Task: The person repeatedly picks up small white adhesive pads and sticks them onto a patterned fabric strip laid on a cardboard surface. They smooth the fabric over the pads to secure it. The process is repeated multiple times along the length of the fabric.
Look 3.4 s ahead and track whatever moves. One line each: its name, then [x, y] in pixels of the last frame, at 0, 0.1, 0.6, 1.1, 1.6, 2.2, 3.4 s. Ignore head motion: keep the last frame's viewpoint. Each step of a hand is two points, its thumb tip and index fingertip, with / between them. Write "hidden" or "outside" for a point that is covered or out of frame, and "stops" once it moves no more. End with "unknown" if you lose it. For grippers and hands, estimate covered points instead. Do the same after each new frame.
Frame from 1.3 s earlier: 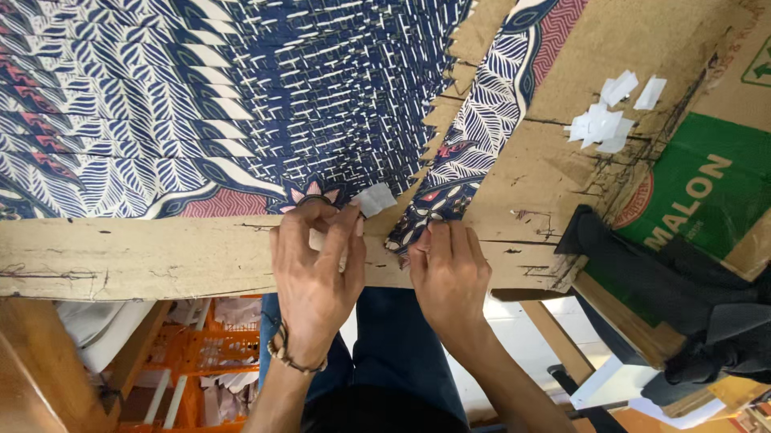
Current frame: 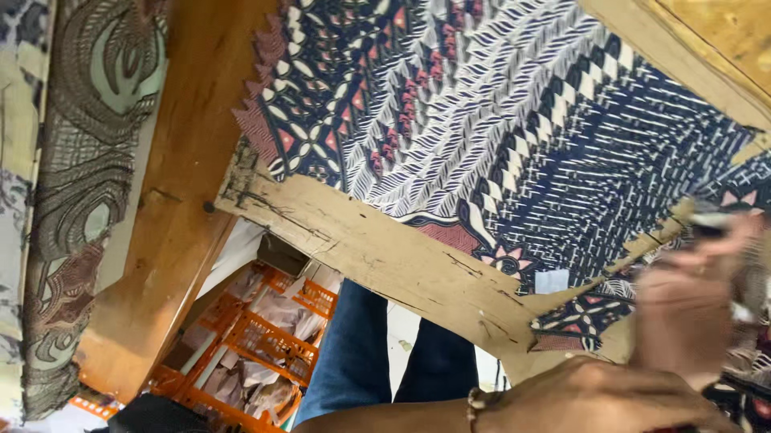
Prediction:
wide navy, white and pink batik fabric strip: [741, 265] [744, 324] [625, 152] [710, 87] stops
small white adhesive pad: outside outside outside outside outside outside [496, 285]
left hand: [683, 421]/[707, 402] [636, 404]/[658, 387] [497, 120]/[477, 107] [714, 241]/[745, 212] outside outside [503, 307]/[508, 265]
right hand: [732, 308]/[742, 297] [762, 291]/outside outside outside outside outside [522, 290]/[526, 288]

